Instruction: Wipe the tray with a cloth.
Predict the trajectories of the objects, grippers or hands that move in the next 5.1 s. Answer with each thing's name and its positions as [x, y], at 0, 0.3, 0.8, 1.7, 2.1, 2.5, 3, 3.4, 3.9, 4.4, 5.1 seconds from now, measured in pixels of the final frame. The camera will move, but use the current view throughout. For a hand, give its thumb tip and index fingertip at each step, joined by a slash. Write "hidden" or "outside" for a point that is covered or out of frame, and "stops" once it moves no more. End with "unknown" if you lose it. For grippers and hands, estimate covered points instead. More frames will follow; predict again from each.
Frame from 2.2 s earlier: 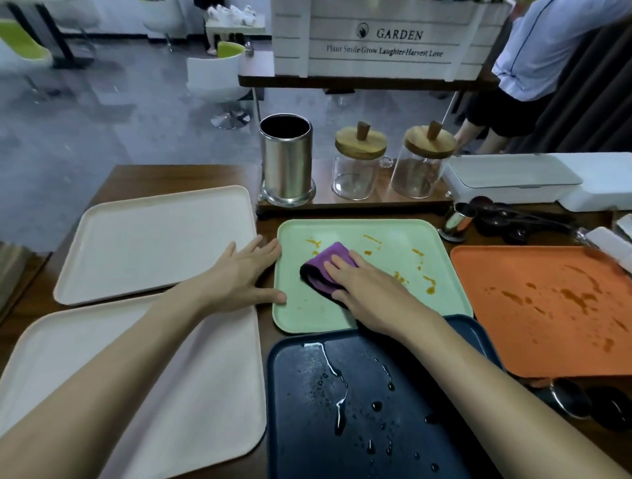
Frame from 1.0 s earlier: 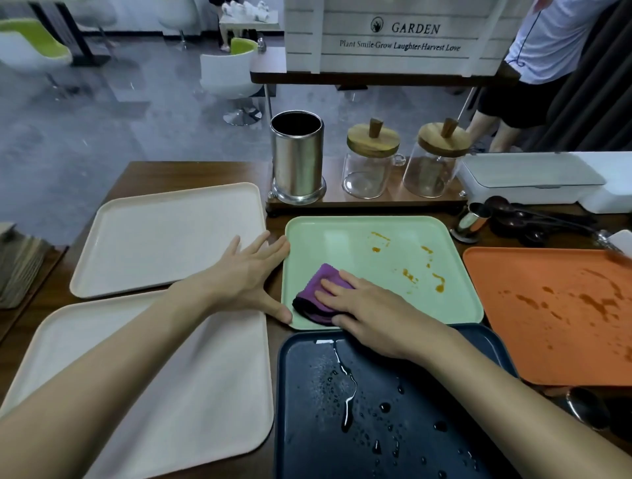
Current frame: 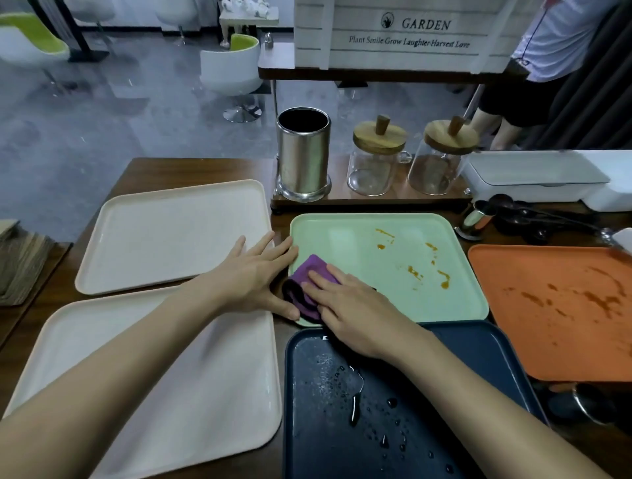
purple cloth with black trim: [309, 284] [379, 274] [414, 271] [398, 229] [410, 229] [326, 229] [309, 255] [313, 279] [340, 294] [426, 249] [348, 258]
left hand: [301, 313]/[298, 242] [300, 314]/[297, 243] [330, 297]/[322, 236] [331, 296]/[306, 230] [317, 288]/[296, 226] [317, 291]/[293, 225] [302, 294]/[290, 221] [300, 286]/[295, 231] [307, 265]/[306, 233] [305, 270]/[304, 241] [304, 265]/[305, 230]
right hand: [320, 300]/[302, 274] [389, 287]/[374, 261] [418, 285]/[410, 258] [402, 241]/[398, 221] [411, 244]/[410, 227] [330, 248]/[326, 226] [321, 273]/[299, 255] [333, 294]/[300, 279] [359, 307]/[329, 290] [433, 268]/[429, 240] [347, 284]/[348, 248]

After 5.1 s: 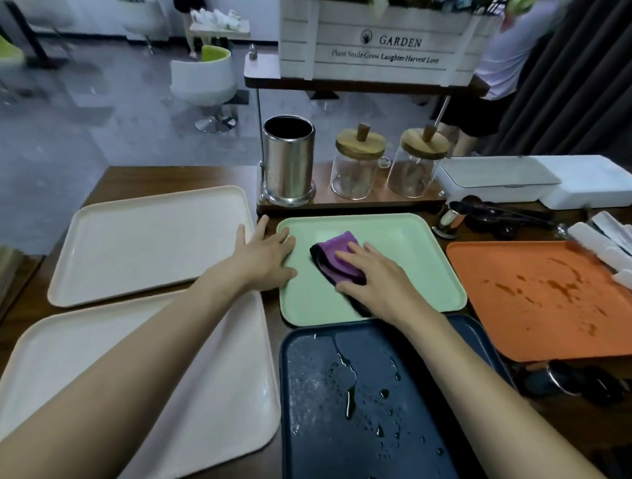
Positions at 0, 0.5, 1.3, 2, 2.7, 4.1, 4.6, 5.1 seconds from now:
purple cloth with black trim: [337, 259] [344, 282] [348, 414] [327, 409] outside [299, 360] [397, 344] [313, 391]
left hand: [294, 267]/[292, 234] [292, 422]/[276, 356] outside/[292, 423] outside/[281, 440] outside/[280, 441] outside/[297, 441] outside/[294, 440] outside/[294, 435]
right hand: [337, 283]/[336, 249] [370, 294]/[349, 272] [363, 433]/[339, 391] [338, 426]/[311, 384] outside [304, 383]/[291, 345] [403, 362]/[386, 325] [321, 413]/[301, 368]

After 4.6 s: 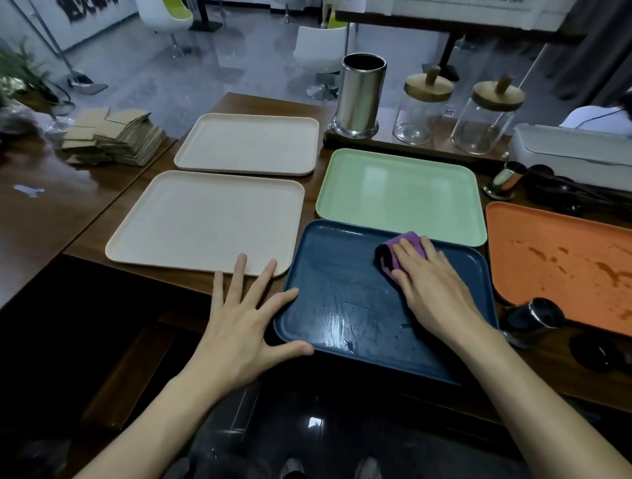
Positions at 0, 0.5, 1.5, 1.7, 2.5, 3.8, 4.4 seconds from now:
purple cloth with black trim: [399, 254] [319, 259] [357, 325] [365, 327] [443, 322] [409, 262] [329, 234]
left hand: [313, 346]/[295, 284] [314, 347]/[296, 279] [311, 346]/[294, 272] [313, 346]/[293, 273] [310, 343]/[289, 276] [324, 295]/[307, 239] [319, 284]/[309, 243]
right hand: [398, 266]/[396, 239] [319, 272]/[315, 243] [368, 347]/[343, 315] [376, 350]/[349, 322] [449, 339]/[442, 298] [408, 273]/[409, 241] [315, 263]/[321, 220]

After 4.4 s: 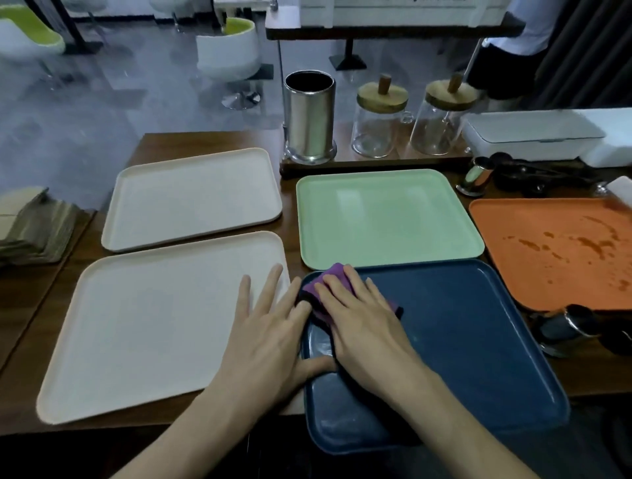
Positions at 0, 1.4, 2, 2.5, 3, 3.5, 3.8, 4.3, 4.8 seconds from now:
purple cloth with black trim: [330, 289] [453, 279] [479, 336] [463, 291] [429, 277] [411, 281] [467, 293] [480, 378] [413, 389]
left hand: [343, 359]/[307, 302] [340, 357]/[306, 303] [336, 352]/[301, 303] [336, 354]/[302, 306] [338, 353]/[301, 310] [340, 356]/[302, 311] [360, 375]/[318, 287] [343, 352]/[314, 286] [341, 353]/[313, 287]
right hand: [325, 327]/[315, 275] [450, 292]/[447, 259] [474, 389]/[493, 348] [455, 305]/[469, 269] [421, 293]/[431, 260] [404, 295]/[414, 260] [460, 312]/[469, 274] [474, 425]/[464, 345] [408, 458]/[401, 353]

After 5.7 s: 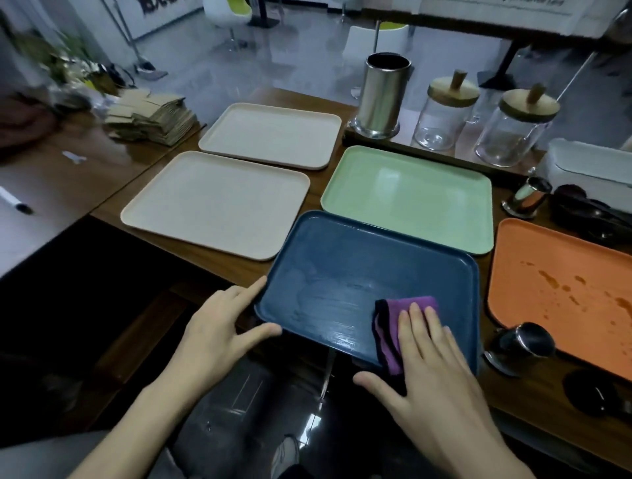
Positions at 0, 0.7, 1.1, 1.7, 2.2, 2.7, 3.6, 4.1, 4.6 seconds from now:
purple cloth with black trim: [402, 328] [270, 280] [302, 235] [368, 242] [294, 272] [422, 304] [339, 277] [526, 213] [563, 284]
left hand: [279, 329]/[266, 276] [267, 312]/[267, 284] [276, 314]/[268, 279] [276, 307]/[282, 261] [272, 311]/[280, 265] [273, 310]/[285, 268] [285, 306]/[289, 267] [476, 254]/[460, 215] [535, 285]/[512, 233]
right hand: [357, 374]/[407, 299] [252, 303]/[271, 264] [298, 246]/[305, 219] [366, 252]/[375, 226] [287, 287]/[301, 254] [408, 316]/[435, 286] [346, 302]/[338, 283] [536, 232]/[529, 197] [574, 304]/[557, 276]

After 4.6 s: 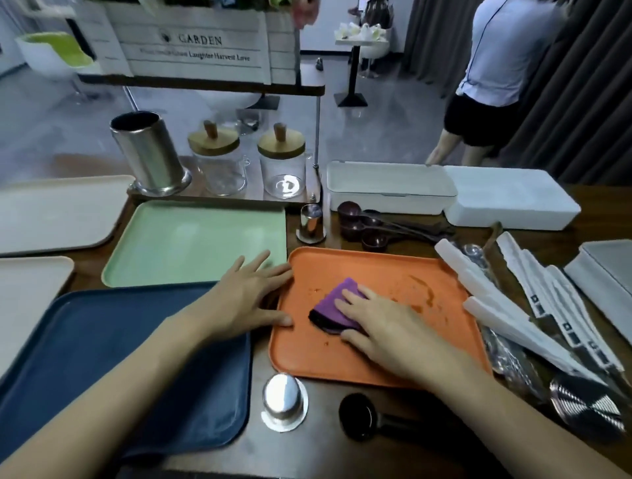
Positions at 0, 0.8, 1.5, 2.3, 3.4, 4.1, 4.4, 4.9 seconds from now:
purple cloth with black trim: [336, 306] [302, 290] [297, 306] [377, 347] [376, 297] [360, 278] [362, 272] [419, 276]
left hand: [297, 322]/[295, 265] [279, 337]/[288, 267] [276, 365]/[287, 272] [278, 367]/[287, 272] [277, 364]/[288, 271] [315, 352]/[335, 278] [310, 347]/[334, 280] [308, 345]/[333, 278]
right hand: [342, 325]/[334, 298] [301, 309]/[290, 277] [302, 322]/[284, 292] [386, 363]/[350, 341] [374, 310]/[373, 275] [357, 291]/[361, 259] [359, 284]/[368, 255] [411, 284]/[428, 265]

